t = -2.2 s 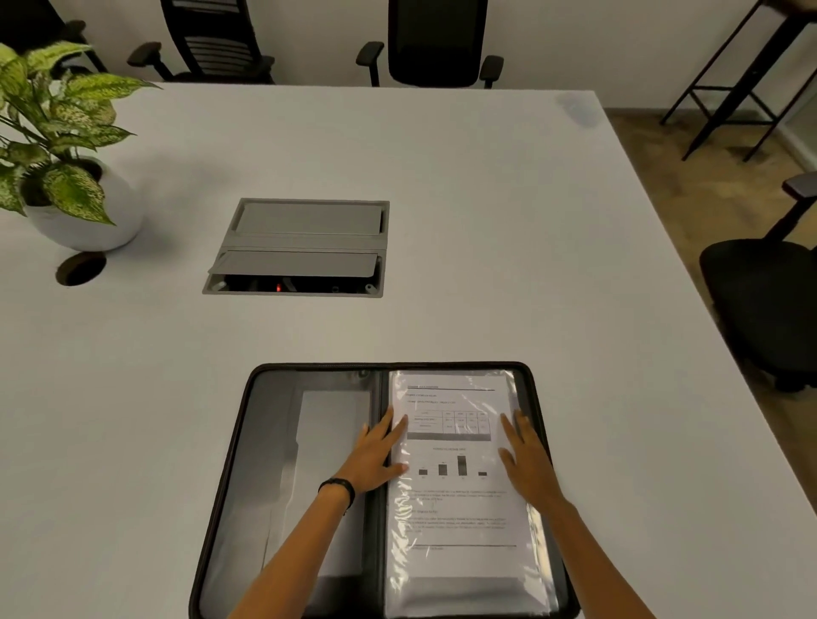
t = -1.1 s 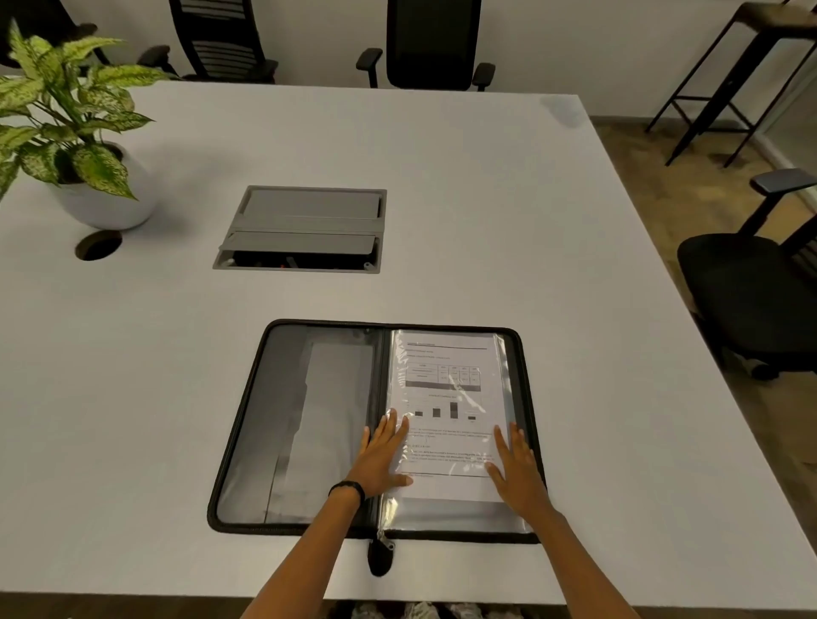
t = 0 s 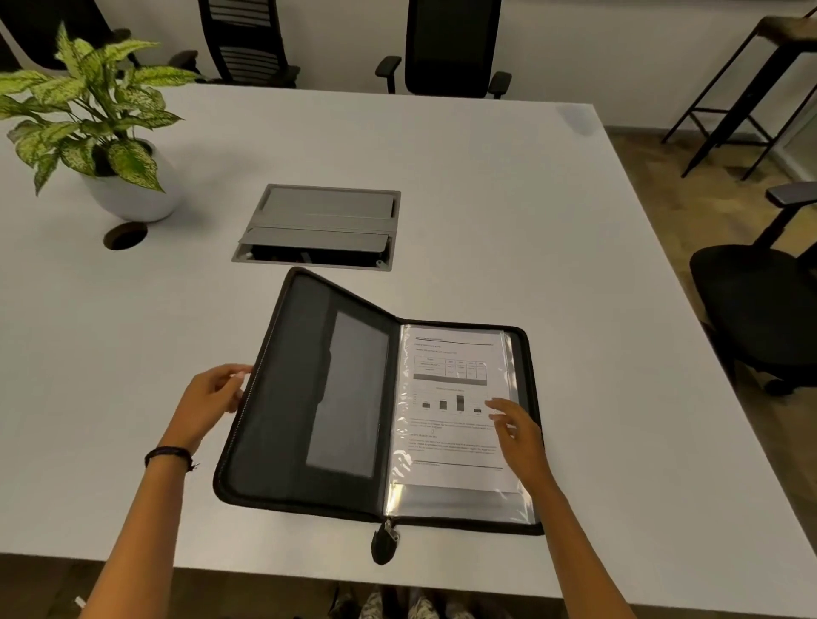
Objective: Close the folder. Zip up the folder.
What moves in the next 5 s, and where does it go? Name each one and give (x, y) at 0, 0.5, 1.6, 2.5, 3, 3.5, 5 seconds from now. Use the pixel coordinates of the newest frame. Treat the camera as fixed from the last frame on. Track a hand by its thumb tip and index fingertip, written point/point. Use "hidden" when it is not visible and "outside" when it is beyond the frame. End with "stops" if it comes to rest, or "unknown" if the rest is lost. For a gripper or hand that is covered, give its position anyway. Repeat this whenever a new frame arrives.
navy zip-up document folder: (387, 415) (453, 419) (475, 418) stops
left hand: (242, 374)/(256, 370) (379, 354)/(394, 343) (389, 480)/(391, 475) (378, 538)/(385, 507) (380, 538)/(386, 510) (386, 529)/(387, 504) (402, 487)/(390, 439)
right hand: (495, 419)/(487, 404) (496, 391)/(473, 389) (550, 475)/(549, 476) (410, 536)/(410, 552) (390, 533)/(398, 542) (397, 588)/(414, 574) (544, 539)/(551, 559)

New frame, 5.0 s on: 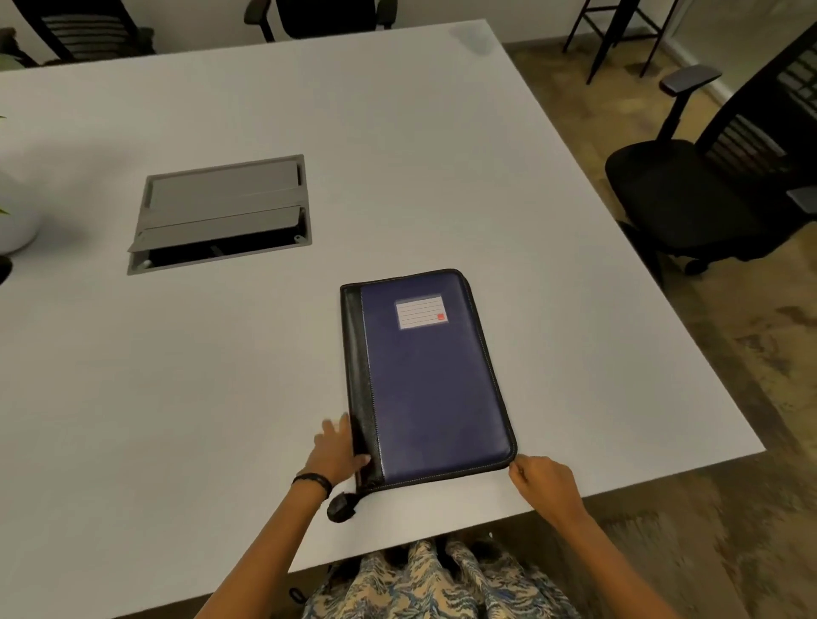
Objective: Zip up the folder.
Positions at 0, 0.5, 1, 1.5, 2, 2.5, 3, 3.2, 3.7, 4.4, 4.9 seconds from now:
navy zip-up document folder: (424, 378) (423, 380) (425, 375) (426, 373) (427, 371) (425, 366) stops
left hand: (369, 458)/(349, 416) (487, 456)/(494, 408) (492, 451)/(501, 410) (493, 445)/(506, 412) (505, 434)/(521, 426) (516, 425)/(525, 423) (511, 423)/(528, 414) (507, 414)/(521, 406) (510, 382)/(510, 381) (481, 340)/(483, 348) (483, 339)/(477, 352)
right hand: (513, 463)/(522, 478) (517, 457)/(516, 459) (524, 445)/(522, 447) (520, 420)/(517, 420) (521, 417)/(514, 415) (520, 405)/(514, 405) (500, 365)/(496, 365) (500, 364)/(497, 364) (495, 357)/(492, 355) (479, 316)/(477, 315) (469, 288)/(468, 288)

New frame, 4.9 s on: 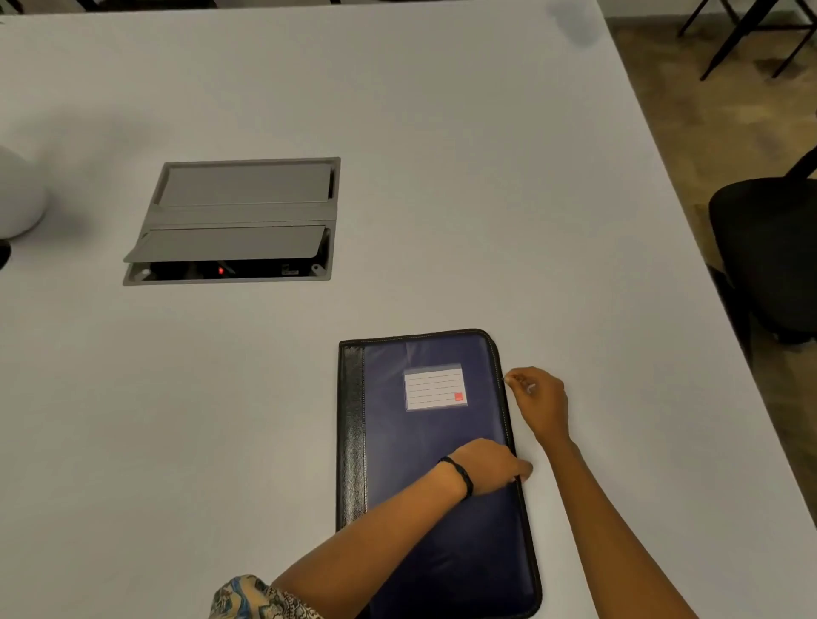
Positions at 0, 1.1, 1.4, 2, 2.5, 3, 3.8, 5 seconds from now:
left hand: (517, 462)/(506, 470) (501, 341)/(496, 345) (499, 341)/(498, 346) (474, 325)/(482, 329) (470, 322)/(470, 327) (454, 323)/(452, 329) (443, 321)/(442, 328) (331, 338)/(333, 349)
right hand: (511, 379)/(510, 377) (501, 374)/(496, 376) (496, 379)/(496, 382) (496, 383)/(494, 391) (483, 340)/(484, 349) (484, 342)/(485, 348) (481, 338)/(485, 339) (483, 339)/(484, 341)

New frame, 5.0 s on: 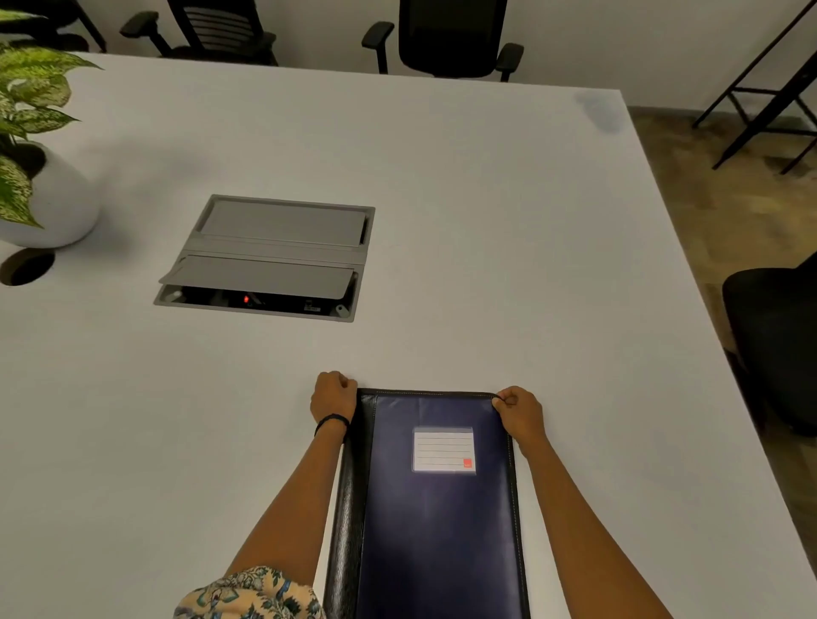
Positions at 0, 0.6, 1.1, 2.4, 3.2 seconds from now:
navy zip-up document folder: (429, 523) (430, 538) (432, 555) (374, 540) (356, 506)
left hand: (348, 381)/(349, 392) (361, 456)/(342, 459) (353, 564)/(326, 586) (285, 609)/(262, 613) (265, 565)/(254, 550)
right hand: (498, 399)/(498, 402) (513, 494)/(519, 478) (522, 584)/(524, 568) (468, 615)/(469, 595) (441, 592)/(451, 557)

